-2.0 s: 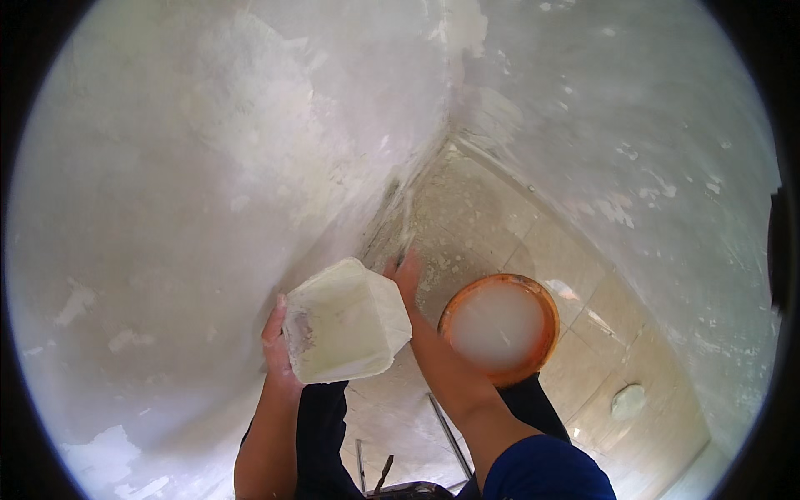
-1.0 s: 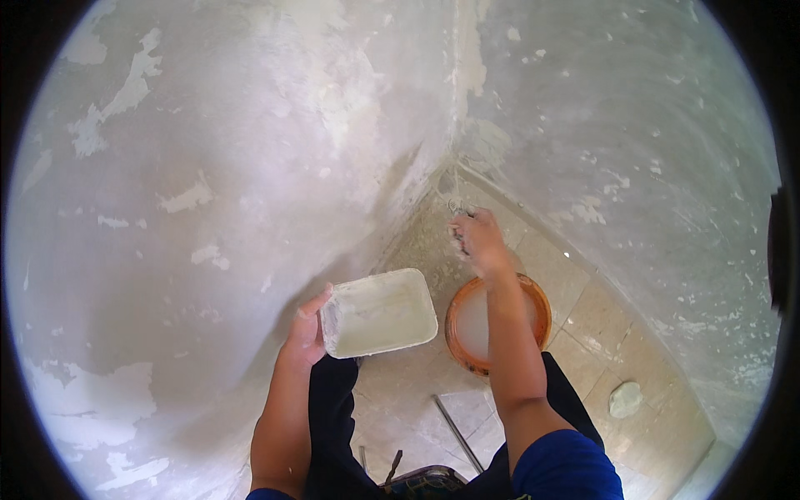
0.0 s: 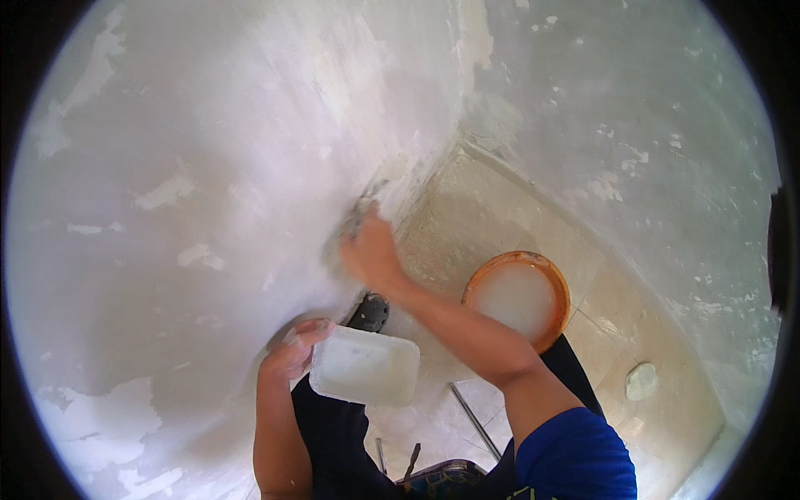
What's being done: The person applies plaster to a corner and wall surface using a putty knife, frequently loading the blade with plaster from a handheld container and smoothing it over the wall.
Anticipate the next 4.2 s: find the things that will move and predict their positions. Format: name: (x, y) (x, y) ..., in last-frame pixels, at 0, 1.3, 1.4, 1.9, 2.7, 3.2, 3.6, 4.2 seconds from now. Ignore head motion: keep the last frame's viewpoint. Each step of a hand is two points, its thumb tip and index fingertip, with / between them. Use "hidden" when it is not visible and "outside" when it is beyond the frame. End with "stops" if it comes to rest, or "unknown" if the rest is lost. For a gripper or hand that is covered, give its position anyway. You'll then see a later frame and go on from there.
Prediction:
putty knife: (365, 204) (365, 248) (411, 230) (413, 177) (424, 186) (363, 223) (438, 204) (370, 213)
left hand: (329, 327)/(338, 329) (341, 324)/(349, 318) (346, 319)/(353, 313) (345, 322)/(353, 316) (340, 321)/(348, 315) (328, 318)/(335, 315) stops
right hand: (348, 236)/(370, 210) (374, 292)/(372, 267) (413, 272)/(414, 255) (405, 196)/(403, 202) (422, 213)/(421, 214) (355, 270)/(361, 237) (433, 232)/(433, 222) (355, 248)/(357, 239)

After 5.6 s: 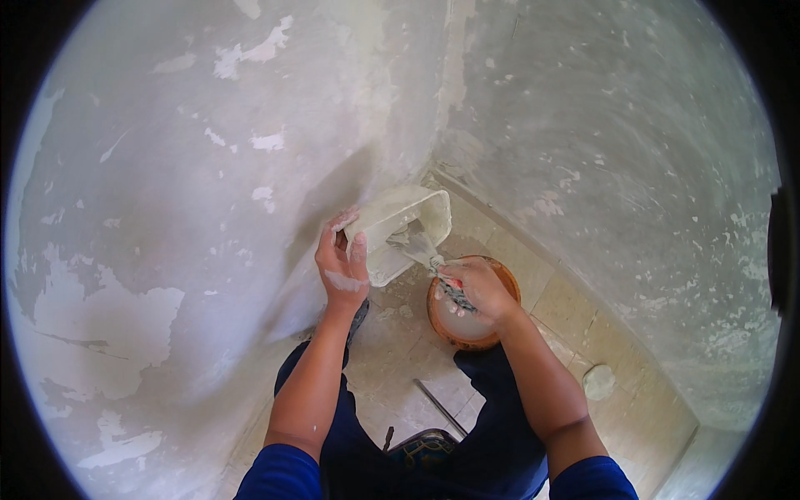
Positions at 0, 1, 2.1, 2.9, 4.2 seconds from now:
white plastic plaster container: (395, 232) (375, 246) (367, 274) (365, 281) (371, 277)
putty knife: (434, 261) (436, 222) (427, 172) (408, 181) (429, 189)
left hand: (362, 233)/(354, 216) (320, 237)/(333, 242) (315, 254)/(334, 260) (316, 257)/(331, 266) (325, 247)/(337, 255)
right hand: (441, 269)/(438, 283) (441, 234)/(439, 242) (438, 173)/(437, 182) (413, 173)/(408, 181) (435, 190)/(432, 196)

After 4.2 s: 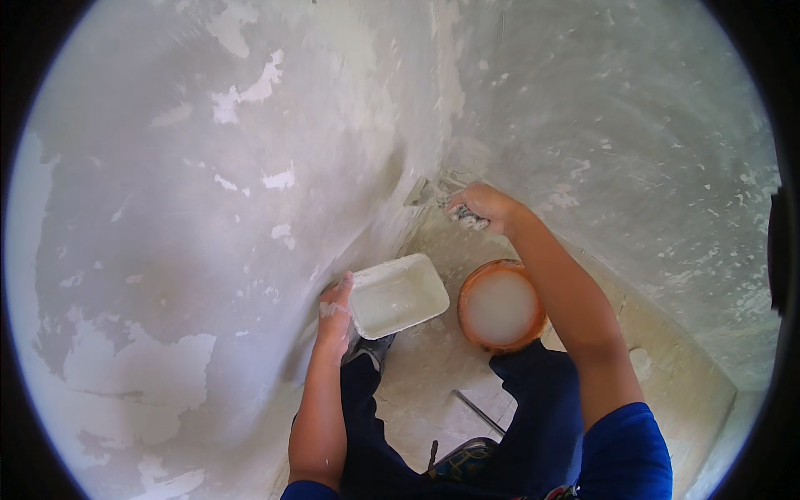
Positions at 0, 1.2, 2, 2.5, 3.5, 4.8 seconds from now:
white plastic plaster container: (398, 296) (393, 305) (398, 307) (400, 295) (405, 327) (415, 328)
putty knife: (442, 201) (437, 187) (412, 171) (390, 121) (410, 183) (366, 169)
left hand: (348, 273)/(361, 280) (343, 283)/(357, 289) (349, 284)/(363, 292) (349, 274)/(367, 278) (367, 296)/(371, 301) (382, 293)/(384, 308)
right hand: (449, 201)/(446, 207) (446, 188)/(443, 194) (409, 167)/(411, 173) (398, 118)/(404, 131) (413, 173)/(416, 180) (345, 158)/(355, 162)

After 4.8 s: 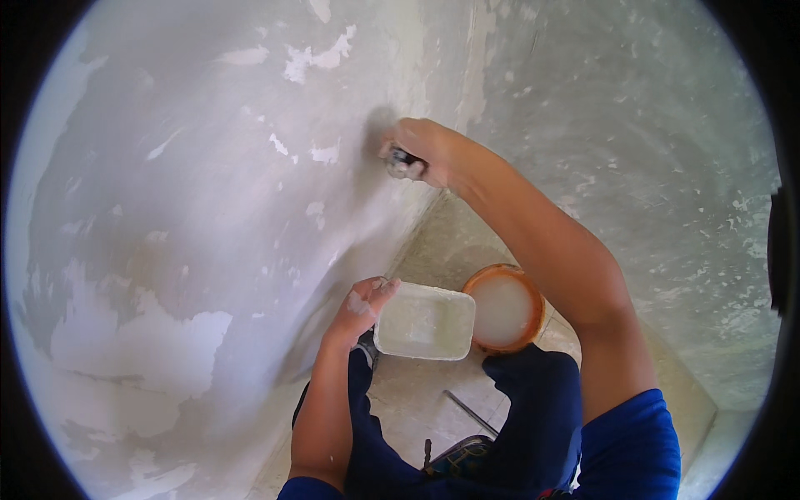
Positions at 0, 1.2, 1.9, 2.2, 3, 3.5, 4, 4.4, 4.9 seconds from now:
putty knife: (400, 157) (439, 191) (442, 180) (442, 189) (428, 169) (449, 154) (441, 189) (435, 180) (434, 159)
left hand: (396, 283)/(394, 299) (389, 282)/(383, 283) (392, 280)/(393, 290) (394, 282)/(385, 283) (396, 283)/(392, 285) (387, 278)/(387, 295) stops
right hand: (380, 145)/(390, 150) (440, 183)/(443, 190) (452, 177)/(453, 187) (451, 188)/(454, 195) (428, 159)/(434, 165) (471, 166)/(474, 175) (449, 189)/(451, 197) (439, 177)/(440, 186) (455, 170)/(456, 180)

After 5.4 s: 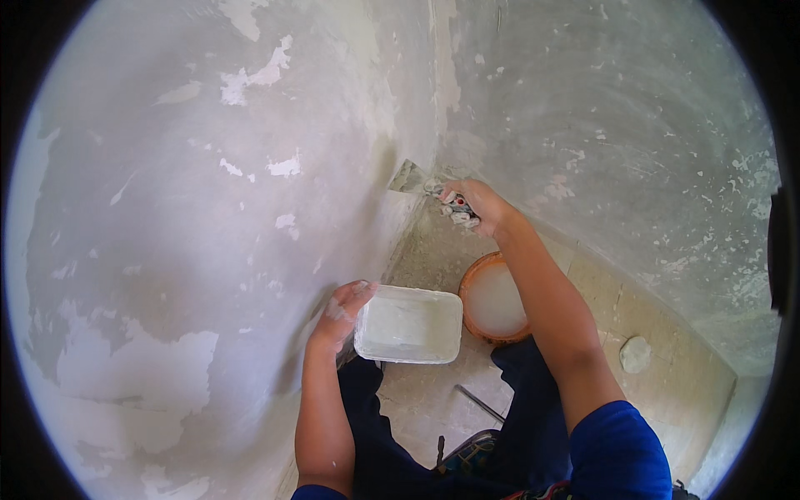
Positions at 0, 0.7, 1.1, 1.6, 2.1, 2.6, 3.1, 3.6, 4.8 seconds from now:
white plastic plaster container: (409, 325) (405, 329) (415, 323) (399, 337) (401, 338) (391, 363) (380, 383) (390, 370) (380, 375)
putty knife: (431, 187) (416, 176) (422, 150) (424, 179) (392, 202) (417, 188) (370, 242) (387, 190) (381, 246)
left hand: (373, 284)/(377, 295) (368, 291)/(370, 293) (379, 282)/(384, 293) (363, 301)/(366, 305) (367, 296)/(369, 308) (363, 321)/(365, 322) (361, 341)/(365, 343) (369, 330)/(373, 331) (359, 334)/(364, 335)
right hand: (444, 193)/(445, 200) (428, 177)/(430, 181) (455, 166)/(451, 171) (432, 188)/(435, 194) (413, 228)/(405, 226) (409, 219)/(416, 192) (378, 285)/(385, 234) (387, 221)/(403, 187) (412, 274)/(393, 232)

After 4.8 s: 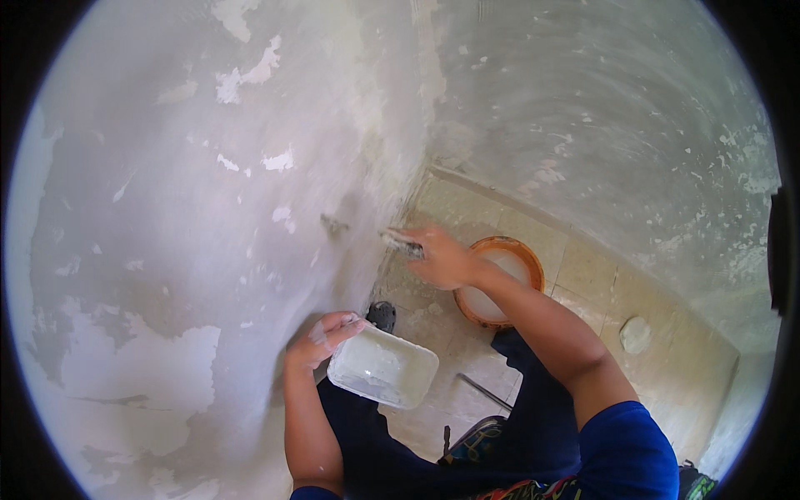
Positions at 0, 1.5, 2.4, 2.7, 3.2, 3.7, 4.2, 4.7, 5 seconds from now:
white plastic plaster container: (382, 366) (411, 230) (409, 220) (401, 226) (393, 232) (400, 223) (422, 228) (416, 229) (425, 224)
putty knife: (378, 236) (477, 211) (473, 215) (466, 218) (449, 226) (459, 220) (444, 231) (429, 255) (451, 232)
left hand: (360, 325)/(365, 327) (350, 229)/(362, 231) (346, 219)/(364, 225) (341, 222)/(357, 232) (339, 226)/(357, 241) (346, 221)/(362, 232) (374, 224)/(379, 220) (364, 223)/(372, 225) (373, 219)/(379, 220)
right hand: (409, 262)/(389, 222) (483, 235)/(481, 222) (485, 233)/(479, 226) (479, 238)/(475, 232) (461, 269)/(459, 235) (470, 255)/(471, 226) (456, 266)/(455, 232) (463, 286)/(449, 251) (473, 265)/(471, 238)

